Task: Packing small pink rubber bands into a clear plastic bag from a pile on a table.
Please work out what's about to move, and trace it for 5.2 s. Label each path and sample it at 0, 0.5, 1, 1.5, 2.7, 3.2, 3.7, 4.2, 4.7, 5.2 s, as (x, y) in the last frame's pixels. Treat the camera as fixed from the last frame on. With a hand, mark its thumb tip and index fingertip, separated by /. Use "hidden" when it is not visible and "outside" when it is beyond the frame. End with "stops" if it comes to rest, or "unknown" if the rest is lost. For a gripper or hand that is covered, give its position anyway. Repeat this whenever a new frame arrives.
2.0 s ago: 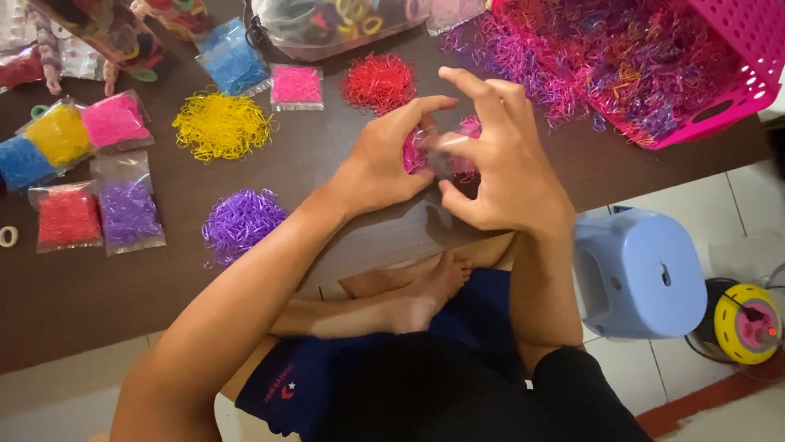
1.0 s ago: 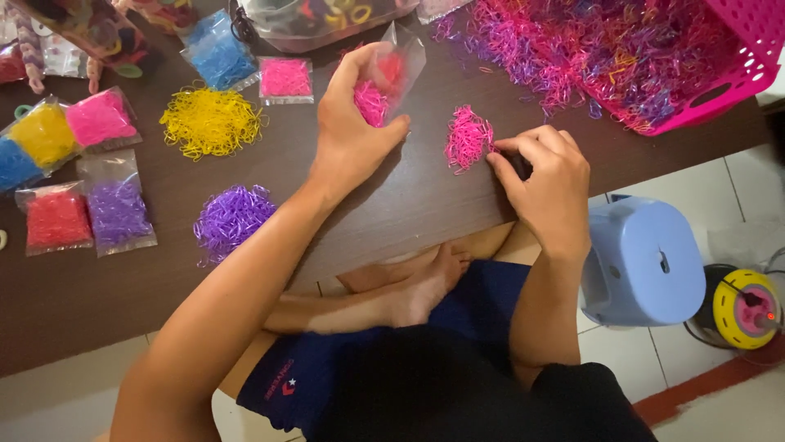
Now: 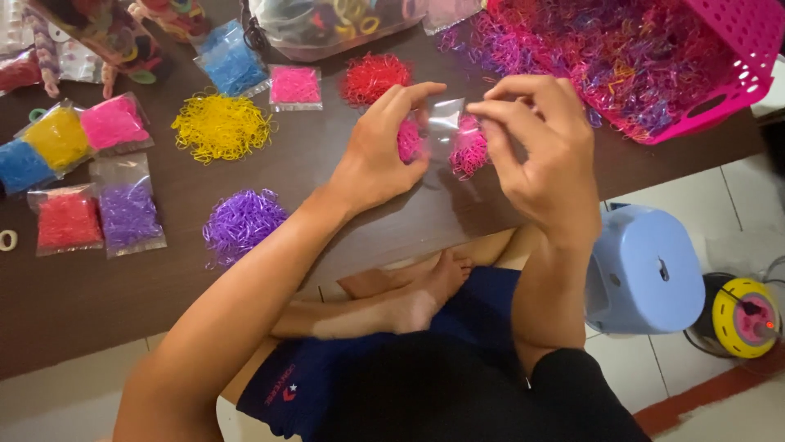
clear plastic bag of pink rubber bands: (429, 131) (430, 147) (408, 104) (374, 75) (410, 75) (426, 41) (433, 58) (435, 60) (443, 65) (447, 78)
small pink rubber band: hidden hidden hidden hidden hidden hidden hidden (483, 138) (489, 125) (501, 36)
left hand: (420, 151)/(440, 87) (424, 166)/(453, 100) (417, 139)/(412, 65) (393, 103)/(361, 35) (410, 104)/(403, 34) (434, 63)/(420, 0) (434, 85)/(434, 18) (435, 80)/(426, 31) (436, 89)/(439, 23) (436, 100)/(448, 30)
right hand: (487, 125)/(471, 109) (450, 180)/(420, 138) (510, 155)/(507, 113) (411, 141)/(412, 135) (515, 129)/(516, 120) (478, 118)/(468, 105) (491, 119)/(475, 115) (500, 139)/(487, 119) (511, 129)/(499, 120) (506, 39)/(504, 28)

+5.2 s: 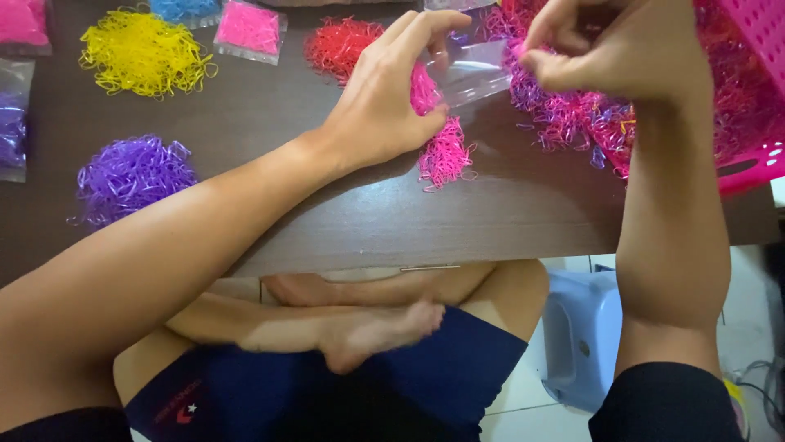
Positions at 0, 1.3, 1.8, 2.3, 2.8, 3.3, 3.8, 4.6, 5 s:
clear plastic bag of pink rubber bands: (454, 80) (477, 33) (461, 41) (464, 32) (459, 41) (466, 23) (467, 34) (469, 40) (479, 42)
left hand: (437, 105)/(466, 22) (457, 69)/(464, 32) (458, 61)/(468, 40) (460, 77)/(468, 27) (459, 89)/(469, 24) (453, 60)/(460, 22) (456, 65)/(465, 31) (460, 71)/(469, 39) (457, 62)/(467, 24)
right hand: (524, 57)/(525, 43) (512, 21)/(490, 22) (495, 40)/(459, 18) outside/(489, 30) (488, 52)/(454, 64) (504, 13)/(473, 26) (493, 43)/(463, 31) (505, 19)/(463, 30) (520, 5)/(468, 15)

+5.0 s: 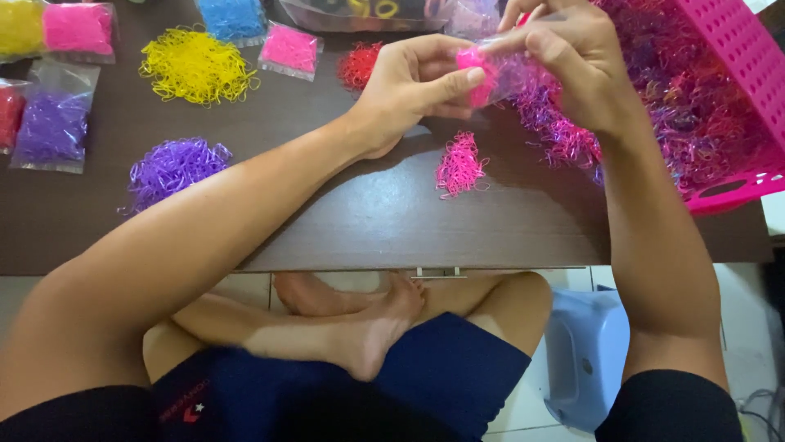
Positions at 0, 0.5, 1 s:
right hand: (531, 42)/(486, 48) (529, 48)/(492, 67) (524, 47)/(476, 59)

